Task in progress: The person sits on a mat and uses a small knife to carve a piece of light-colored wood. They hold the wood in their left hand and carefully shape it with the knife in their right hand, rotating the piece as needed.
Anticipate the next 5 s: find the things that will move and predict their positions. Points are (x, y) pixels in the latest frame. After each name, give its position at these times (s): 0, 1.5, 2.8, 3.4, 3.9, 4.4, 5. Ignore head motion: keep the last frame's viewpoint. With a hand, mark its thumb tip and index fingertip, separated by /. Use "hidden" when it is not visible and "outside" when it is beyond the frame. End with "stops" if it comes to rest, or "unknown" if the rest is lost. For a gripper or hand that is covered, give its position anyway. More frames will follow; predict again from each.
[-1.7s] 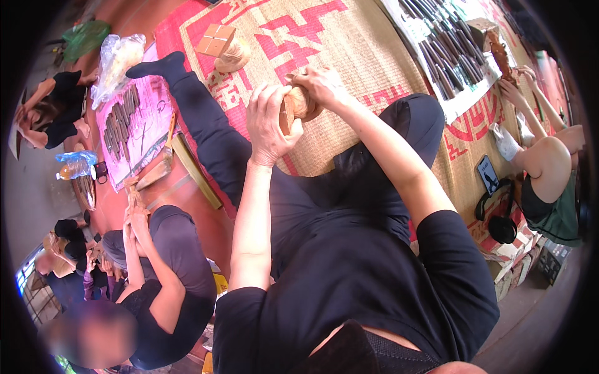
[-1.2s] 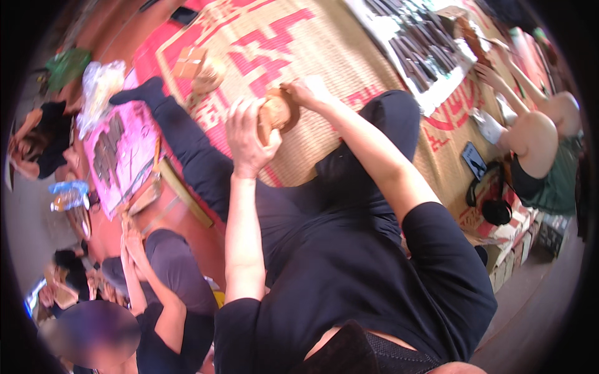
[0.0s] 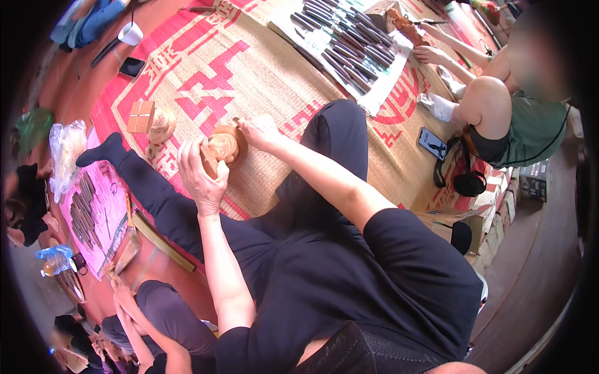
left hand: (217, 161)/(199, 139) (223, 144)/(206, 121) (206, 143)/(184, 128) (210, 144)/(187, 128) (218, 138)/(196, 121) stops
right hand: (239, 128)/(242, 130) (242, 124)/(244, 122) (244, 137)/(243, 130) (244, 134)/(240, 121) (252, 132)/(248, 116) (248, 139)/(244, 116) (244, 145)/(238, 122)

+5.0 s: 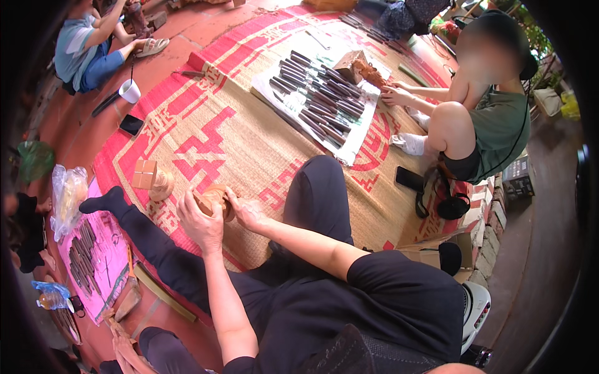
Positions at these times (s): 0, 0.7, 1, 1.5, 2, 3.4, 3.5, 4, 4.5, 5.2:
small brown piece of sandpaper: (227, 192) (218, 183) (225, 187) (203, 197) (200, 199) (223, 182) (218, 179) (215, 190) (222, 183) (224, 189)
left hand: (211, 202)/(191, 187) (201, 207)/(180, 198) (197, 209)/(182, 196) (202, 207)/(187, 194) (200, 209)/(187, 195) (215, 206)/(202, 191) (209, 208)/(196, 194) (212, 204)/(196, 191) (208, 202)/(195, 188) (203, 202)/(190, 188)
right hand: (237, 206)/(230, 185) (225, 200)/(217, 183) (232, 198)/(224, 184) (217, 211)/(206, 193) (213, 215)/(198, 197) (231, 183)/(221, 182) (231, 184)/(218, 178) (224, 201)/(212, 188) (234, 192)/(223, 179) (234, 207)/(223, 185)

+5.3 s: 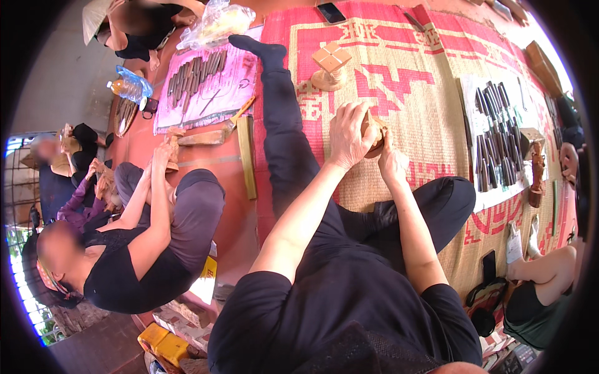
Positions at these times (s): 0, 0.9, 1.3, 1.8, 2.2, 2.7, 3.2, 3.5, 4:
light carved wooden figurine with square base: (373, 134) (374, 130) (380, 129) (373, 128) (370, 126) (366, 120) (368, 119) (369, 119) (372, 115)
small brown piece of sandpaper: (385, 131) (381, 129) (387, 143) (382, 136) (380, 137) (379, 129) (379, 129) (379, 132) hidden
left hand: (369, 122)/(368, 102) (371, 116)/(366, 98) (382, 116)/(375, 98) (372, 114)/(364, 96) (364, 110)/(357, 94) (363, 108)/(354, 91) (366, 106)/(357, 91) (364, 104)/(355, 90) (371, 105)/(363, 92)
right hand: (382, 149)/(389, 124) (373, 152)/(384, 124) (380, 158)/(395, 138) (375, 153)/(390, 129) (376, 156)/(388, 131) (372, 148)/(389, 124) (374, 145)/(389, 121) (376, 153)/(388, 128) (375, 146)/(387, 126)

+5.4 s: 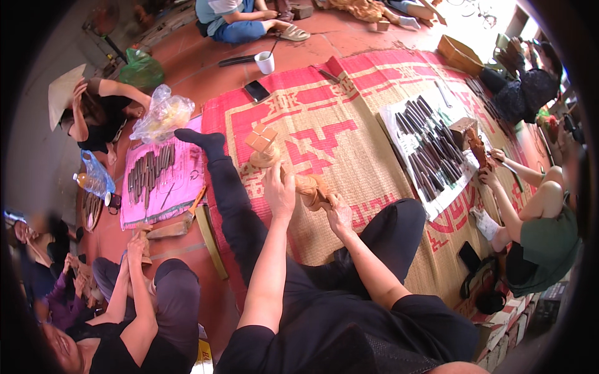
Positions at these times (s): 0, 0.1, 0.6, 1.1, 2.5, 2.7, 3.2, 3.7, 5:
small brown piece of sandpaper: (328, 199) (330, 199) (304, 188) (310, 186) (320, 183) (297, 183) (317, 186) (293, 191) (294, 190)
right hand: (322, 203)/(327, 196) (325, 204)/(327, 195) (300, 200)/(303, 192) (304, 197)/(311, 193) (321, 191)/(322, 185) (296, 192)/(297, 186) (315, 192)/(314, 187) (302, 196)/(298, 190) (301, 196)/(302, 191)

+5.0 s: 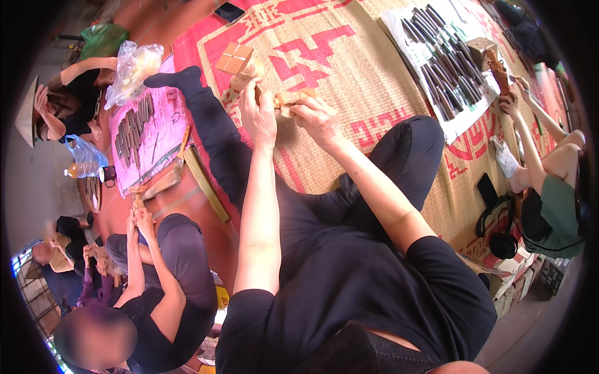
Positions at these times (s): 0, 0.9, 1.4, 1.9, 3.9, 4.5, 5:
light carved wooden figurine with square base: (288, 102) (289, 104) (291, 107) (295, 101) (293, 100) (298, 102) (302, 101)
small brown piece of sandpaper: (285, 110) (291, 115) (305, 114) (307, 110) (293, 109) (316, 105) (315, 105)
left hand: (268, 93)/(260, 81) (271, 95)/(262, 85) (267, 95)/(261, 86) (265, 93)/(259, 81) (271, 93)/(263, 80) (276, 92)/(267, 80) (284, 90)/(274, 77)
right hand: (296, 116)/(296, 110) (301, 115)/(297, 111) (313, 118)/(309, 110) (312, 115)/(311, 110) (303, 116)/(299, 112) (318, 113)/(318, 106) (314, 114)/(317, 105)

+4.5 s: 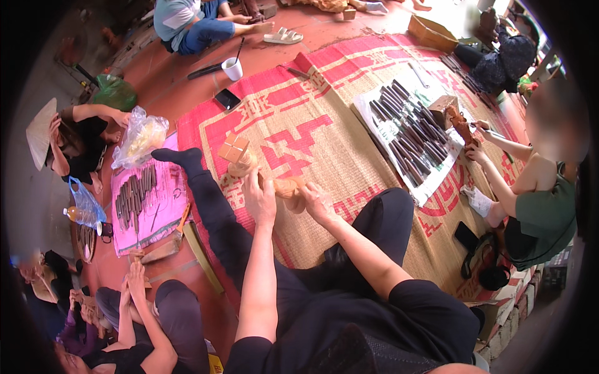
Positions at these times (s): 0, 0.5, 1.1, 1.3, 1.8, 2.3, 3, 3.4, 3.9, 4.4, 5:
small brown piece of sandpaper: (299, 191) (298, 191) (304, 198) (298, 191) (298, 194) (300, 201) (288, 211) (304, 213) (308, 210) (299, 199) (308, 191)
left hand: (266, 180)/(259, 169) (273, 179)/(265, 167) stops
right hand: (302, 198)/(301, 192) (298, 198)/(300, 191) (306, 203)/(305, 196) (299, 201)/(301, 193) (301, 202)/(301, 195) (306, 209)/(303, 204) (301, 212)/(296, 212) (306, 215)/(303, 215) (310, 210)/(305, 211) (302, 204)/(301, 206) (315, 190)/(313, 185)

